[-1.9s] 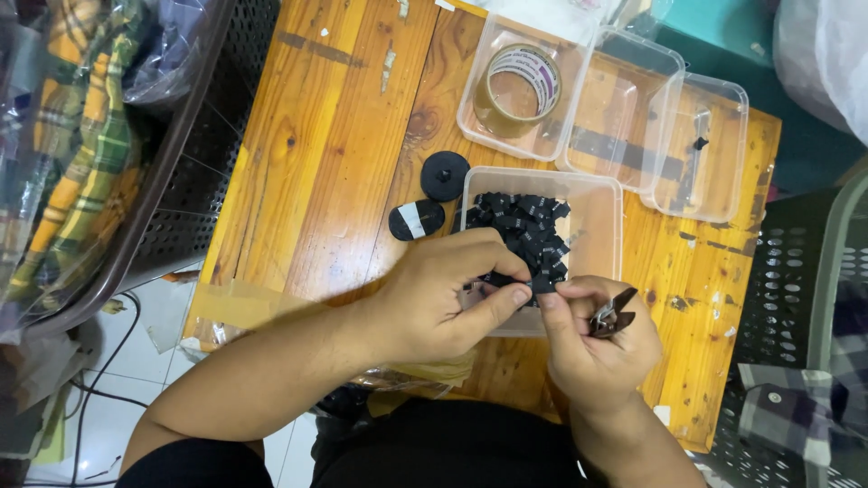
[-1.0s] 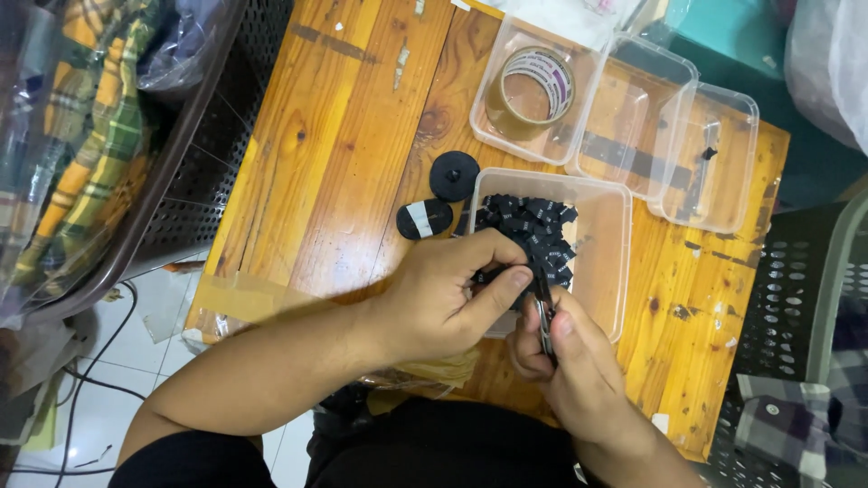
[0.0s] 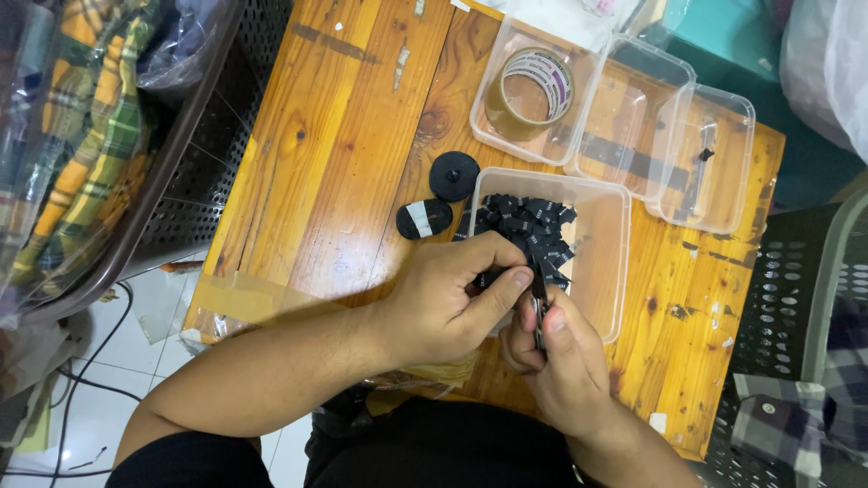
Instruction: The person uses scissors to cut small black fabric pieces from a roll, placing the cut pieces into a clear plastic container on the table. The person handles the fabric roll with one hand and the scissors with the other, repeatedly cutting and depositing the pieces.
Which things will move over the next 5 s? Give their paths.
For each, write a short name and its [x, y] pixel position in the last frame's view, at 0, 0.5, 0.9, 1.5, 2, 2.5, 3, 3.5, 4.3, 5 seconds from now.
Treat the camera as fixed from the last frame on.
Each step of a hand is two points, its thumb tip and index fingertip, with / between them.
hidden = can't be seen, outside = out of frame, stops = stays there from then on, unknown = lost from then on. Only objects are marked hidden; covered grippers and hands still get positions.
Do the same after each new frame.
black thread snip scissors: [540, 301] [537, 302] [544, 305] [566, 274] [578, 279] [555, 305] [539, 308] [536, 303] [530, 299] [528, 301]
black fabric label strip: [505, 272] [502, 273] [503, 275] [489, 252] [485, 256] [487, 248] [485, 264] [484, 268] stops
left hand: [527, 273]/[525, 288] [522, 274]/[521, 286] [531, 274]/[532, 291] [513, 255]/[543, 212] [524, 260]/[511, 269] [500, 248]/[509, 256] [509, 264]/[502, 279] stops
right hand: [553, 312]/[522, 337] [551, 313]/[521, 338] [556, 307]/[525, 333] [575, 312]/[540, 288] [585, 316]/[538, 304] [574, 336]/[538, 348] [554, 333]/[522, 345] [546, 330]/[523, 345] [539, 334]/[519, 349] [543, 335]/[520, 354]

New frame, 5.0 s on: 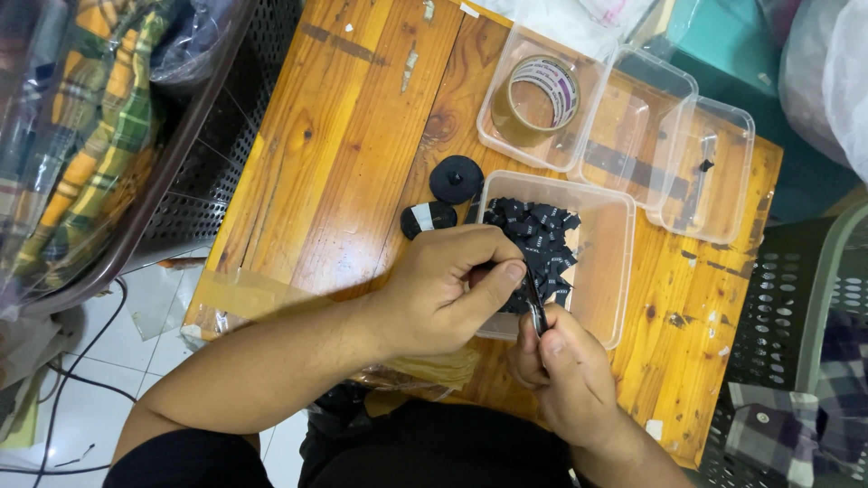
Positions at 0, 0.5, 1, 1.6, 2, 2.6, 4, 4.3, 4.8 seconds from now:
black thread snip scissors: [534, 304] [537, 310] [535, 304] [574, 290] [587, 281] [667, 290] [541, 304] [535, 297] [532, 296]
black fabric label strip: [488, 270] [490, 272] [491, 269] [503, 253] [482, 246] [539, 290] [482, 260] [476, 270] [478, 272]
left hand: [515, 263]/[510, 286] [518, 265]/[512, 287] [520, 266]/[508, 289] [510, 256]/[521, 266] [512, 243]/[538, 217] [537, 288]/[557, 266] [512, 256]/[513, 270] [515, 262]/[516, 276] [513, 264]/[515, 278]
right hand: [549, 338]/[525, 356] [549, 337]/[523, 354] [548, 339]/[525, 354] [589, 324]/[544, 324] [592, 315]/[555, 322] [576, 304]/[620, 313] [555, 325]/[523, 340] [547, 329]/[520, 346] [545, 331]/[521, 349]

